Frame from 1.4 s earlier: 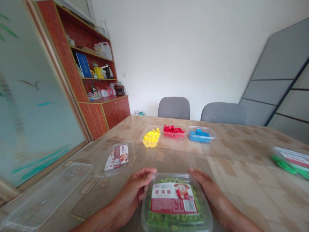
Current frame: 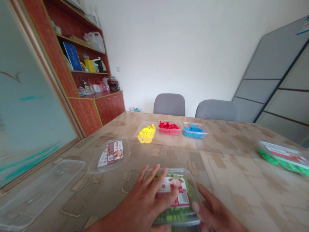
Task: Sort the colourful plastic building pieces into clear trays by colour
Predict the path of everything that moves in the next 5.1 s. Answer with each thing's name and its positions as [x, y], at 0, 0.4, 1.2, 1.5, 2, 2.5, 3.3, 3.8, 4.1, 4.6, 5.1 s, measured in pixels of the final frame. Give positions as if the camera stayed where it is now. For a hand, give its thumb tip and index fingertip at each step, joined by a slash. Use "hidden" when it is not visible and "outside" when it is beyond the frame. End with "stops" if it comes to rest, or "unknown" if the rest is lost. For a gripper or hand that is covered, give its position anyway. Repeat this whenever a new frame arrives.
lidded clear tray of light green pieces: [175, 197] [175, 197] [170, 193] [169, 193] [165, 193] [162, 187] [236, 147] [237, 145] [238, 144] [243, 145] [243, 145]
left hand: [164, 231]/[179, 193] outside/[180, 195] [158, 214]/[175, 206] [163, 225]/[172, 196] [158, 217]/[165, 180] [156, 209]/[155, 169] [200, 217]/[204, 187] [198, 211]/[206, 194] [192, 207]/[203, 195] [192, 203]/[202, 180] [189, 177]/[197, 159]
right hand: [194, 202]/[185, 184] [194, 198]/[186, 182] [192, 201]/[189, 180] [197, 194]/[191, 175] [175, 216]/[168, 175] [169, 210]/[158, 170] [238, 156]/[231, 139] [247, 152]/[232, 138] [247, 149]/[234, 138] [205, 142]/[202, 131] [193, 131]/[192, 122]

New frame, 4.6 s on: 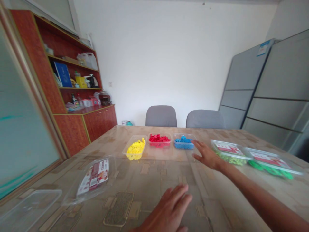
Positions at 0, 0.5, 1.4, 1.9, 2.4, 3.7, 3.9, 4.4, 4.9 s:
clear tray of blue pieces: [184, 142] [183, 141] [175, 207] [162, 223] [160, 221] [166, 230] stops
clear lid with maroon and white label: [93, 178] [93, 178] [93, 178] [93, 178] [93, 178] [97, 188] [102, 185] [102, 194] [107, 195]
left hand: [183, 227]/[192, 197] [179, 194]/[186, 172] outside/[172, 186] outside/[161, 211] [123, 218]/[137, 183] [99, 167]/[102, 164] [97, 165]/[101, 162] [101, 161]/[105, 154] [102, 158]/[107, 152]
right hand: [194, 153]/[190, 142] [183, 142]/[182, 133] outside/[172, 180] [175, 223]/[162, 203] [170, 212]/[165, 197] [176, 189]/[171, 196] [176, 190]/[172, 199] [176, 192]/[171, 198] [176, 192]/[171, 199]

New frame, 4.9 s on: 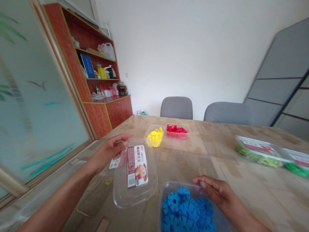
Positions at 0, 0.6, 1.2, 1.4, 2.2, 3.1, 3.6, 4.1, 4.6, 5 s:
clear tray of blue pieces: [189, 211] [189, 212] [194, 215] [192, 217] [193, 218] [196, 216] stops
clear lid with maroon and white label: [136, 173] [165, 186] [196, 209] [193, 212] [194, 213] [196, 210] [197, 211] stops
left hand: [130, 142]/[132, 137] [144, 150]/[147, 145] [165, 212]/[170, 176] [168, 202]/[168, 171] [172, 196]/[171, 192] [171, 190]/[165, 191] [170, 189]/[165, 191] [169, 183]/[165, 191] [169, 183]/[164, 192] [169, 185]/[165, 194]
right hand: [199, 182]/[193, 187] [203, 197]/[194, 175] [209, 180]/[203, 184] [208, 186]/[202, 186] [212, 184]/[205, 196] [213, 179]/[204, 184] [210, 179]/[204, 176] [212, 177]/[204, 181] [211, 180]/[205, 180] [212, 181]/[213, 197]

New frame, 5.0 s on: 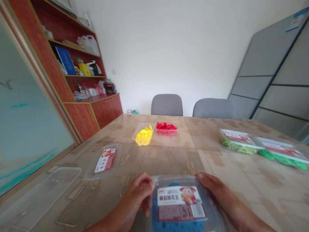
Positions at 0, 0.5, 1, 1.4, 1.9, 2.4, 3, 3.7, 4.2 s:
clear tray of blue pieces: [182, 210] [184, 208] [179, 204] [178, 204] [178, 200] [170, 184] stops
clear lid with maroon and white label: [183, 205] [184, 203] [179, 199] [179, 198] [179, 194] [170, 178] stops
left hand: [157, 182]/[153, 191] [156, 182]/[154, 189] [154, 179]/[151, 185] [154, 177]/[152, 183] [156, 191]/[155, 180] [153, 177]/[151, 171] [152, 176]/[151, 170] [151, 176]/[152, 171] [151, 174]/[151, 163]
right hand: [196, 173]/[198, 187] [197, 172]/[197, 184] [199, 171]/[199, 188] [196, 173]/[198, 186] [198, 170]/[194, 182] [195, 180]/[189, 173] [196, 181]/[189, 174] [196, 182]/[188, 173] [194, 179]/[188, 176]

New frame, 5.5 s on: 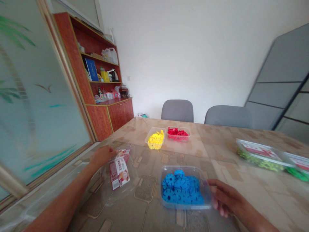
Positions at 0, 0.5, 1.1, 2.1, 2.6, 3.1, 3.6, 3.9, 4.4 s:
clear tray of blue pieces: [184, 189] [184, 189] [185, 189] [185, 189] [195, 201] [196, 203] [197, 203] [202, 209] [202, 210]
clear lid with red and white label: [122, 155] [120, 147] [141, 140] [196, 188] [197, 196] [197, 198] [198, 197] [203, 203] [204, 204]
left hand: [117, 151]/[113, 155] [112, 141]/[111, 138] [129, 134]/[129, 129] [161, 162]/[161, 156] [171, 172]/[172, 182] [175, 178]/[173, 182] [175, 179]/[173, 183] [179, 185]/[177, 189] [178, 185]/[176, 188]
right hand: [209, 185]/[202, 187] [207, 186]/[202, 188] [212, 182]/[206, 178] [213, 174]/[206, 170] [212, 180]/[207, 175] [211, 181]/[208, 177] [208, 179]/[205, 176] [208, 176]/[210, 183] [211, 175]/[209, 181]

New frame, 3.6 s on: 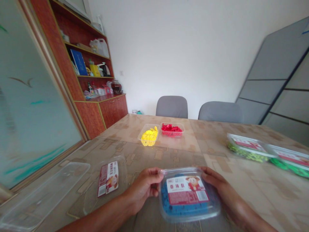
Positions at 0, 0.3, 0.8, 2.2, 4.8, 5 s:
clear tray of blue pieces: [188, 197] [193, 203] [193, 203] [195, 205] outside outside
clear lid with red and white label: [188, 192] [193, 198] [193, 199] [194, 199] outside outside
left hand: [167, 175]/[165, 179] [171, 181]/[169, 185] [170, 181]/[169, 184] outside/[191, 198] [177, 209]/[195, 207] [160, 186]/[171, 177]
right hand: [199, 173]/[197, 171] [200, 171]/[201, 177] [202, 169]/[201, 175] [217, 206]/[198, 178] [307, 196]/[291, 177] [263, 186]/[249, 178]

